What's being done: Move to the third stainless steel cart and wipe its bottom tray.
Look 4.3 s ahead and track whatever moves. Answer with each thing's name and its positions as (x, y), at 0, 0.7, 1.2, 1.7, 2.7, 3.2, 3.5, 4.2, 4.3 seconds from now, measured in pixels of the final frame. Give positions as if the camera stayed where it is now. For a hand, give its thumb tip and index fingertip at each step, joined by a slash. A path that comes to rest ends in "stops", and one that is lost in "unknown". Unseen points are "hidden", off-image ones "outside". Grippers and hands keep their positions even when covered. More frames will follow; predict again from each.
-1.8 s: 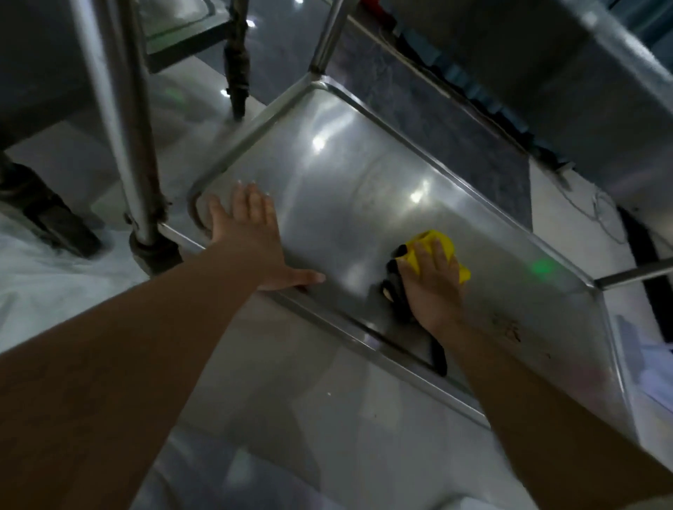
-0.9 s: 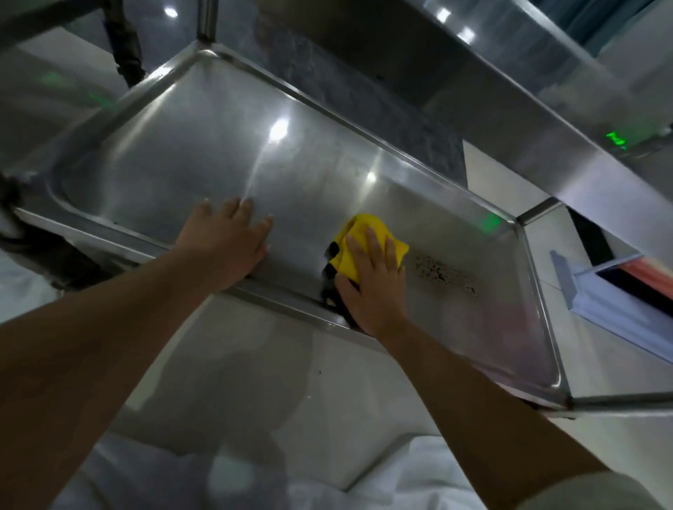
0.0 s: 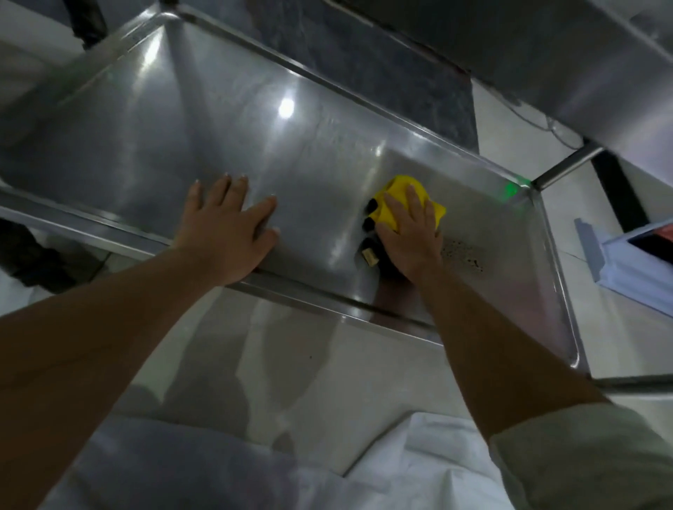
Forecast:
yellow and black cleaning cloth: (401, 219) (433, 226) (454, 276) (522, 301) (449, 287) (433, 283) (303, 231) (243, 203) (256, 211)
left hand: (273, 230)/(271, 195) (330, 255)/(319, 219) (330, 254)/(321, 218) (332, 256)/(321, 218) (331, 258)/(322, 220) (257, 242)/(243, 202) (243, 234)/(242, 192) (153, 213)/(117, 163) (155, 214)/(120, 162)
right hand: (378, 224)/(386, 193) (410, 238)/(417, 207) (440, 271)/(450, 242) (512, 286)/(525, 272) (417, 285)/(453, 261) (398, 298)/(426, 259) (272, 262)/(285, 210) (199, 228)/(216, 179) (228, 247)/(234, 197)

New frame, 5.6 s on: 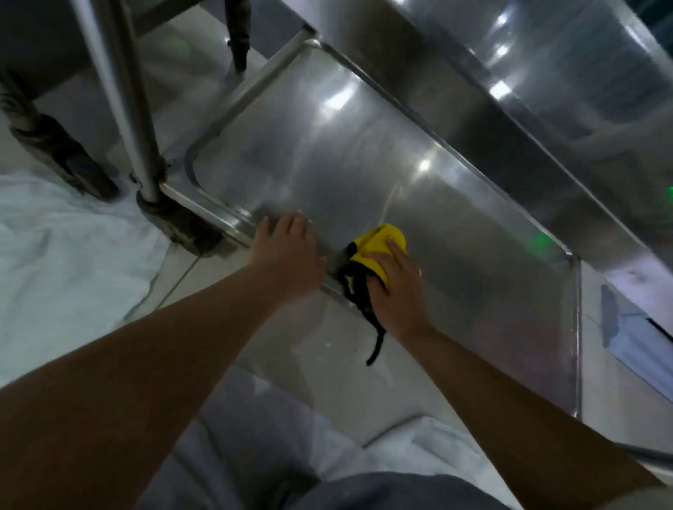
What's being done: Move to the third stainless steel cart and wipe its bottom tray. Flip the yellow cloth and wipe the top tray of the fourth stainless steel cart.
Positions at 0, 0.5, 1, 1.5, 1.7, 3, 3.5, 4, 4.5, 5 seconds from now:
yellow and black cleaning cloth: (376, 267) (306, 324) hidden hidden hidden hidden hidden hidden hidden hidden
left hand: (321, 253)/(307, 215) (283, 373)/(239, 286) unknown
right hand: (369, 274)/(362, 262) (352, 302)/(302, 263) unknown

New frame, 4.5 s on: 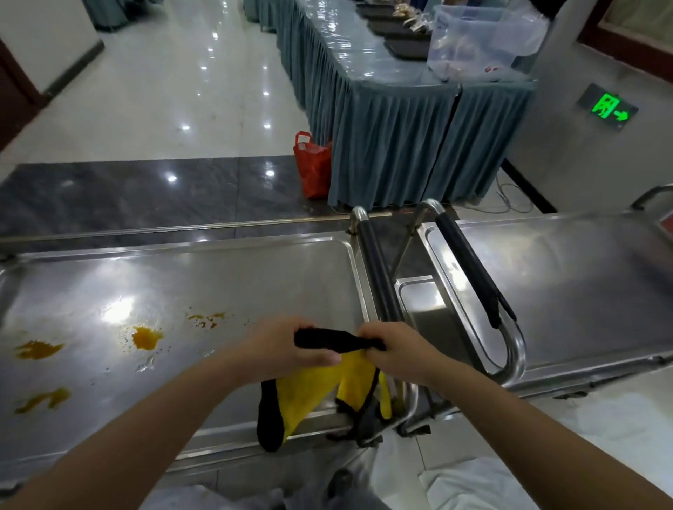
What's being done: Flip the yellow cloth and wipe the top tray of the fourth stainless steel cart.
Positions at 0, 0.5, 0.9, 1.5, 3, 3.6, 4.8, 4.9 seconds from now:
yellow and black cleaning cloth: (321, 376) (327, 339) (315, 331) (335, 334) (318, 355) (312, 329) (288, 338) (285, 353)
left hand: (340, 354)/(320, 348) (284, 290)/(267, 267) (267, 312)/(297, 332) (315, 308)/(307, 311) (268, 407)/(238, 381) (265, 416)/(242, 368) (248, 399)/(236, 364) (226, 404)/(216, 370)
right hand: (363, 348)/(351, 351) (355, 320)/(331, 319) (335, 291)/(319, 279) (356, 335)/(358, 321) (311, 377)/(305, 348) (308, 344)/(299, 320) (283, 351)/(287, 322) (275, 364)/(283, 336)

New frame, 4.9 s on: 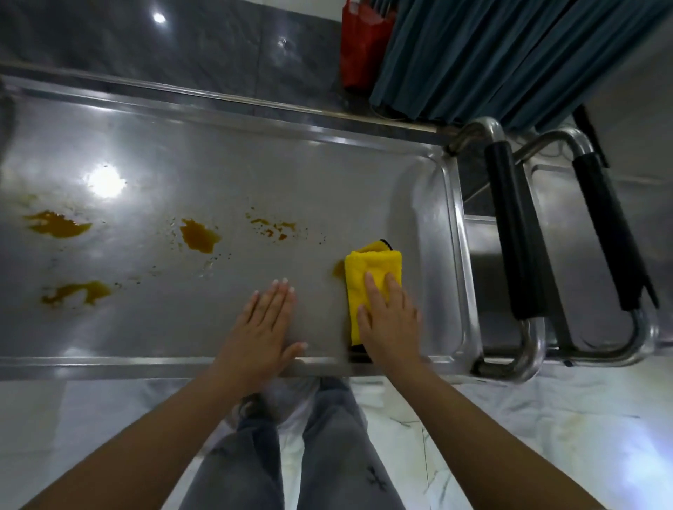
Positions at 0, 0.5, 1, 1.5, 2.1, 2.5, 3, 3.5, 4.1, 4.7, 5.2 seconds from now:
yellow and black cleaning cloth: (373, 292) (350, 273) (322, 171) (340, 243) (318, 304) (303, 249) (264, 161) (255, 173) (220, 276) (201, 276) (172, 165)
left hand: (305, 339)/(286, 295) (279, 351)/(278, 307) (279, 346)/(278, 302) (279, 349)/(279, 304) (226, 358)/(231, 312) (228, 356)/(233, 309) (229, 354)/(234, 305) (229, 355)/(235, 307) (164, 339)/(162, 313) (1, 309)/outside (7, 307)/outside
right hand: (362, 304)/(371, 272) (329, 284)/(331, 252) (313, 183)/(303, 152) (320, 253)/(328, 217) (289, 323)/(308, 280) (271, 260)/(303, 219) (252, 178)/(240, 137) (242, 172)/(238, 139) (206, 279)/(226, 236) (170, 268)/(219, 240) (156, 175)/(154, 144)

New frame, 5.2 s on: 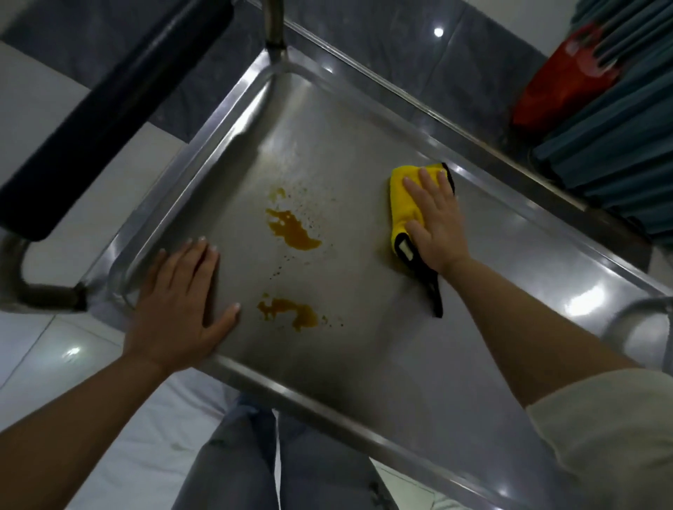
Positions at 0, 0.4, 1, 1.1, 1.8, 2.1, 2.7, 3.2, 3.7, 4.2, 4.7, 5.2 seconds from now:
yellow and black cleaning cloth: (422, 213) (416, 186) (358, 299) (346, 321) (343, 273) (360, 195) (330, 138) (297, 265) (270, 280) (291, 137) (254, 138) (287, 305)
left hand: (240, 302)/(212, 249) (237, 298)/(208, 245) (238, 300)/(208, 245) (241, 306)/(209, 245) (215, 278)/(206, 225) (216, 278)/(207, 225) (216, 278)/(206, 225) (212, 280)/(203, 229) (185, 272)/(176, 226) (188, 274)/(178, 225) (189, 271)/(177, 223) (186, 273)/(181, 229)
right hand: (406, 220)/(409, 181) (408, 196)/(397, 154) (333, 301)/(361, 253) (322, 315)/(358, 276) (302, 272)/(349, 242) (328, 199)/(357, 165) (313, 155)/(310, 120) (269, 272)/(294, 230) (213, 272)/(279, 240) (258, 154)/(277, 107) (226, 164)/(230, 141) (242, 323)/(268, 284)

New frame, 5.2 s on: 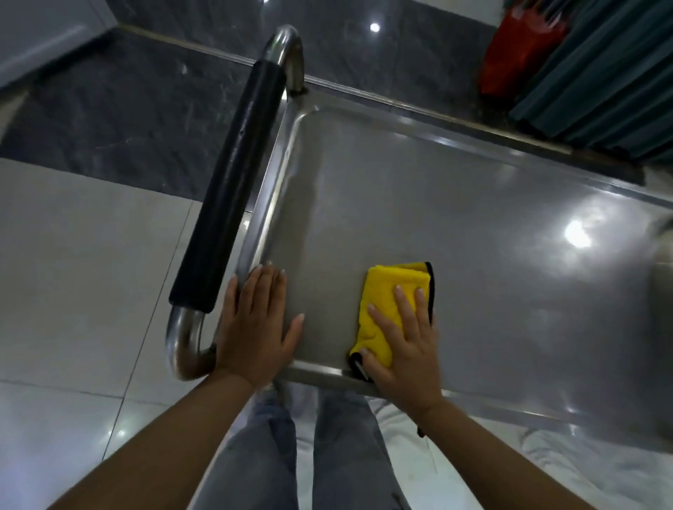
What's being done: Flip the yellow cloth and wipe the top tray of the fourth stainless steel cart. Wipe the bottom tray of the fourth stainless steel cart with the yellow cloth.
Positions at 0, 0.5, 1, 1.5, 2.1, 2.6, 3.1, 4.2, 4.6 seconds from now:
yellow and black cleaning cloth: (394, 318) (346, 308) (481, 355) (516, 376) outside (538, 498) (489, 403) (538, 370) (490, 357)
left hand: (299, 315)/(275, 278) (295, 315)/(275, 266) (307, 325)/(284, 277) (444, 403)/(428, 350) outside/(436, 449) (424, 482)/(430, 437) (460, 407)/(457, 392) (457, 365)/(450, 332) (445, 354)/(443, 329)
right hand: (361, 344)/(370, 304) (322, 334)/(322, 297) (440, 357)/(465, 344) (503, 418)/(496, 389) outside outside/(524, 489) (480, 422)/(480, 406) (532, 369)/(544, 353) (484, 356)/(483, 339)

